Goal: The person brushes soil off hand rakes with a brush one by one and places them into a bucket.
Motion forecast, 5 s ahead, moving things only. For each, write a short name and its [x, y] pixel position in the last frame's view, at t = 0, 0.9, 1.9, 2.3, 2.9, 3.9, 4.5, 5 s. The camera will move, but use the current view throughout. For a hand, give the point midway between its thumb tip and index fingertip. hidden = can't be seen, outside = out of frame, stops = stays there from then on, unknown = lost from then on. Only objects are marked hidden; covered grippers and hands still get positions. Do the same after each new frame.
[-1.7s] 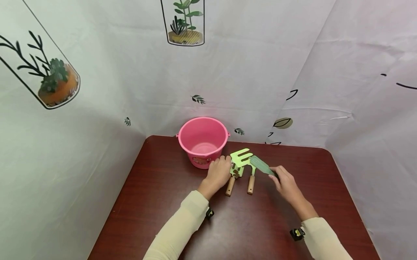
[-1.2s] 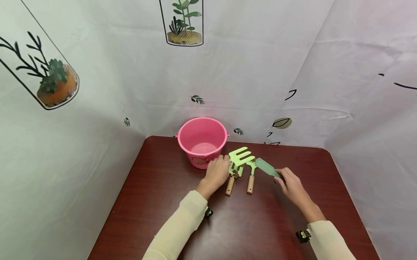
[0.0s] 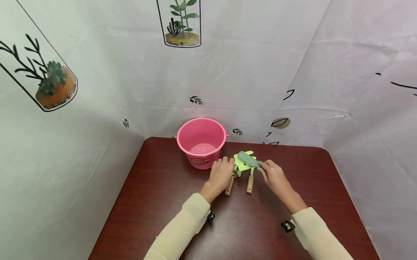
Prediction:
gray-green cleaning brush: [253, 162] [268, 160] [272, 164] [271, 164] [261, 168] [252, 169] [261, 167] [268, 167]
right hand: [257, 166] [271, 164] [276, 169] [275, 171] [264, 173] [255, 173] [264, 172] [272, 172]

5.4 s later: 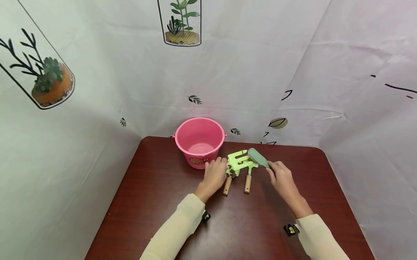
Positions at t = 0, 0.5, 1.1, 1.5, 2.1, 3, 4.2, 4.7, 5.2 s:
gray-green cleaning brush: [262, 160] [249, 165] [258, 169] [268, 170] [263, 160] [249, 162] [266, 158] [259, 156] [251, 159]
right hand: [266, 167] [252, 170] [261, 174] [272, 176] [266, 165] [253, 166] [271, 164] [263, 161] [256, 164]

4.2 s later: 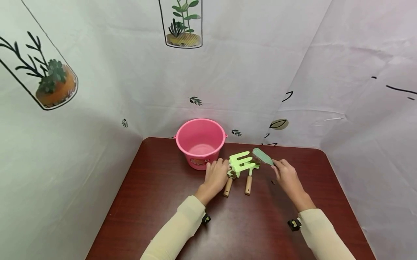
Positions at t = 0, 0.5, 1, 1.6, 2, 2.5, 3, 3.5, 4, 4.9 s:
gray-green cleaning brush: [267, 160] [259, 157] [252, 160] [264, 161] [269, 164] [272, 164] [259, 155] [250, 154] [257, 152] [273, 158]
green hand fork with wooden handle: [231, 164] [233, 165] [233, 166] [232, 167] [232, 164] [229, 159] [228, 160] [229, 159] [229, 159] [215, 146]
left hand: [225, 170] [226, 172] [226, 172] [225, 172] [225, 170] [223, 163] [222, 164] [223, 164] [223, 164] [208, 151]
right hand: [271, 165] [263, 163] [256, 165] [268, 166] [274, 170] [277, 170] [264, 161] [254, 158] [261, 157] [277, 163]

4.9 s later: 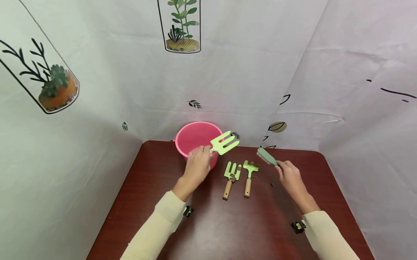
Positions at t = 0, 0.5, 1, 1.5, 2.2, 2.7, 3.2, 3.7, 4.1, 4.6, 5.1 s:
gray-green cleaning brush: [271, 160] [277, 164] [280, 167] [278, 168] [277, 168] [278, 169] [279, 169] [279, 169] [278, 168] [275, 169] [273, 171]
green hand fork with wooden handle: [214, 148] [196, 142] [192, 144] [196, 146] [199, 151] hidden hidden hidden hidden [192, 155] [192, 155]
left hand: [207, 153] [189, 151] [187, 152] [191, 153] [196, 150] [195, 151] [194, 153] [193, 148] [198, 139] [208, 149] [224, 170]
right hand: [276, 165] [282, 170] [284, 173] [284, 174] [282, 174] [283, 175] [284, 175] [283, 175] [282, 175] [280, 176] [279, 178]

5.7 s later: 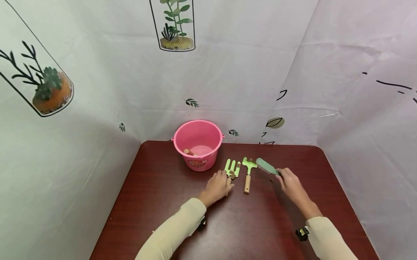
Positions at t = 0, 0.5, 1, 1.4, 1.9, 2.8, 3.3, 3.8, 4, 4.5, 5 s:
gray-green cleaning brush: [271, 169] [266, 171] [265, 171] [265, 172] [265, 172] [259, 168] [251, 166] [247, 165] [249, 165] [255, 163] [259, 163]
green hand fork with wooden handle: [229, 178] [229, 178] [228, 178] [226, 178] [222, 175] [224, 167] [227, 163] stops
left hand: [227, 182] [227, 185] [225, 185] [222, 182] [216, 176] [217, 169] [220, 166] [222, 165] [223, 165] [221, 165] [219, 166]
right hand: [276, 175] [271, 177] [270, 177] [270, 177] [271, 178] [264, 174] [254, 171] [251, 170] [253, 170] [259, 169] [264, 169]

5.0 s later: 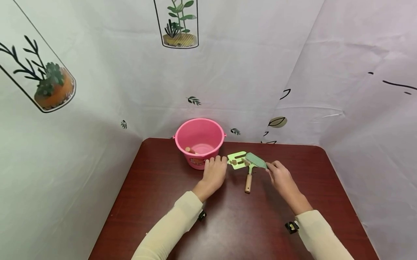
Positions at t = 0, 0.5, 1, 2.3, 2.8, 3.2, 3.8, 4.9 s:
gray-green cleaning brush: [261, 162] [263, 160] [248, 163] [256, 163] [259, 163] [266, 162] [253, 163] [255, 165]
right hand: [266, 168] [268, 167] [251, 169] [261, 169] [265, 169] [271, 168] [257, 169] [259, 170]

